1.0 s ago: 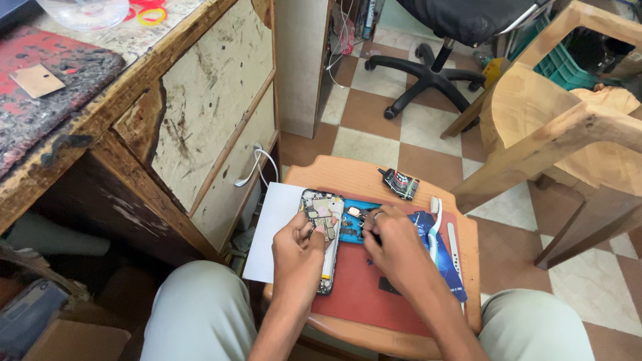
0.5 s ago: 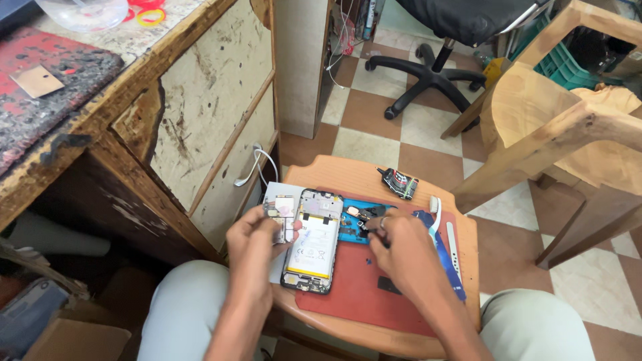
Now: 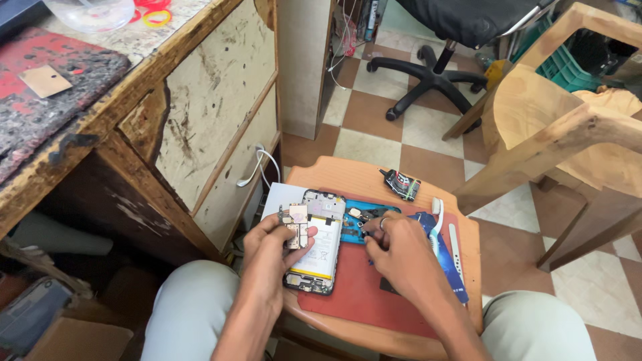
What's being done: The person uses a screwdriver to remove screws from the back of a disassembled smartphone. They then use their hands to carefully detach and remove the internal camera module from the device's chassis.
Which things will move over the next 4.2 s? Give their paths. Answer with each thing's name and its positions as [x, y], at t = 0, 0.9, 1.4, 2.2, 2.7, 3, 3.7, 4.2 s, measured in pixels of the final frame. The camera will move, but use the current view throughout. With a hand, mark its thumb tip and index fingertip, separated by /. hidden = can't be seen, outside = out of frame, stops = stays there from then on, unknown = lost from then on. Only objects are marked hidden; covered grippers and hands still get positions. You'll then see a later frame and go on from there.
small phone circuit board with silver shields: [296, 226] [271, 223] [266, 223] [306, 222] [307, 227] [313, 231] stops
open smartphone chassis with white battery: [316, 244] [296, 235] [304, 228] [345, 282] stops
left hand: [289, 230]/[300, 217] [266, 230]/[272, 221] [260, 228]/[268, 217] [277, 207]/[310, 207] [276, 207]/[315, 210] [289, 209]/[323, 211] [315, 224]/[325, 216] [302, 215]/[324, 214]
right hand: [369, 240]/[368, 230] [312, 256]/[321, 251] [330, 238]/[330, 230] [376, 267]/[368, 257] [387, 239]/[394, 246] [418, 232]/[440, 241] [428, 242]/[450, 236] [428, 245]/[448, 251]

